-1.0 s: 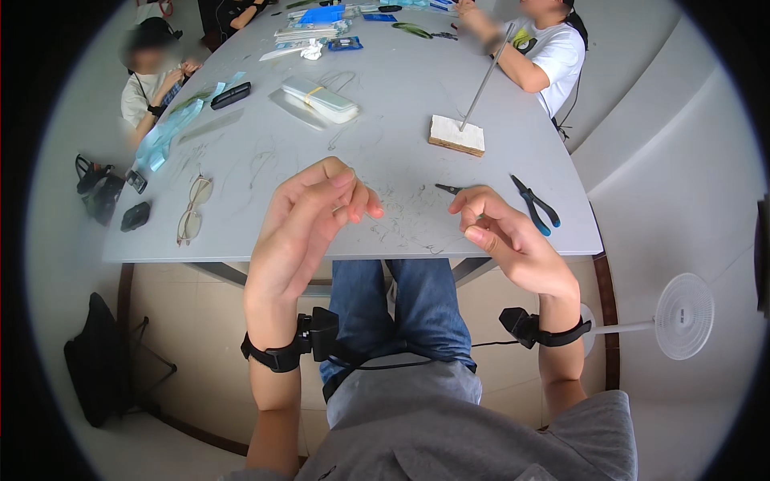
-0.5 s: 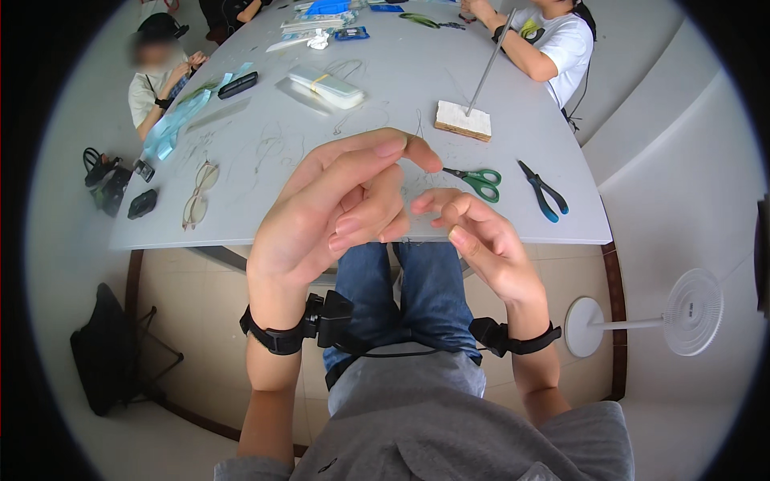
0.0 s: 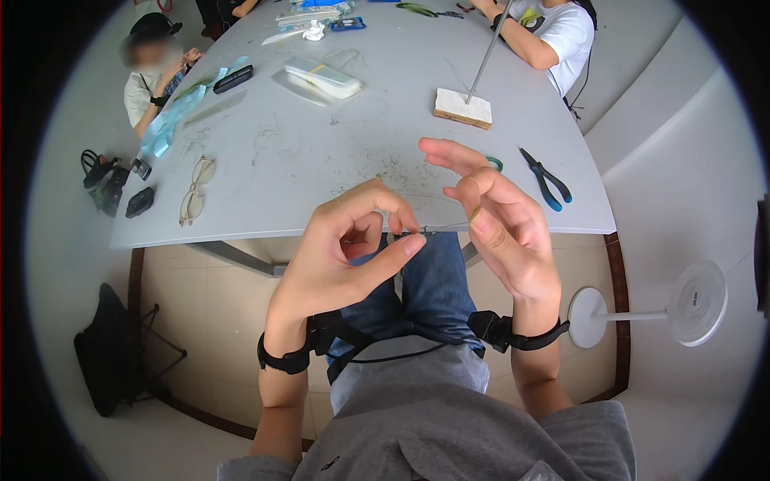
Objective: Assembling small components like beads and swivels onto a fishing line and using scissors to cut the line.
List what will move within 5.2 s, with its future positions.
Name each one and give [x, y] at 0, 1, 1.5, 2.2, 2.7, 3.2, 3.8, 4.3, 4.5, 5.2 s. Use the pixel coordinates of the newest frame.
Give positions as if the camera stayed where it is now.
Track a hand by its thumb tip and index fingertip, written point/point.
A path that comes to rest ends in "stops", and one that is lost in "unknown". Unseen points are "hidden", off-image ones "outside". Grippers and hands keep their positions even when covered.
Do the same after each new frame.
thin green fishing line with small fittings: [440, 227] [418, 226] [426, 213] [419, 176] [398, 181] [400, 178] [405, 184] [395, 187] [390, 175] [405, 188]
left hand: [411, 243]/[406, 231] [397, 233]/[401, 225] [385, 230]/[383, 209] [355, 143]/[377, 188] [354, 122]/[383, 158] [341, 120]/[372, 150] [347, 118]/[375, 151] [349, 117]/[374, 152] [345, 115]/[373, 150] [354, 110]/[384, 145]
right hand: [465, 218]/[463, 219] [426, 233]/[430, 230] [447, 209]/[440, 204] [445, 197]/[426, 201] [413, 222]/[405, 199] [421, 227]/[413, 215] [427, 225]/[416, 228] [398, 247]/[402, 226] [404, 222]/[399, 192] [414, 241]/[402, 235]

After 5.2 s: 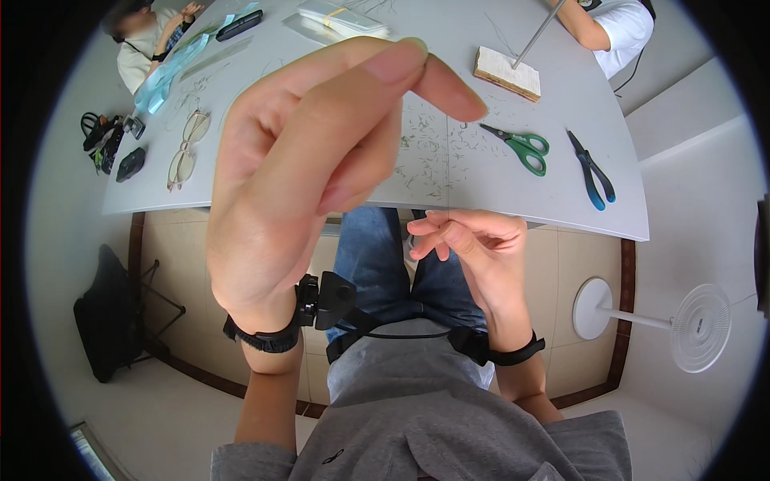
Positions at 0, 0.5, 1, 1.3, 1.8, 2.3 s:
thin green fishing line with small fittings: [448, 168] [454, 170] [438, 173] [431, 171] [419, 235] [431, 222]
left hand: [390, 45]/[431, 107] [418, 61]/[443, 144] [410, 75]/[449, 139] [399, 69]/[442, 131] [334, 260]/[342, 306] [386, 259]/[348, 101]
right hand: [444, 230]/[430, 221] [414, 236]/[412, 239] [405, 263]/[404, 260] [407, 259]/[408, 259] [482, 221]/[482, 215] [476, 253]/[485, 242]

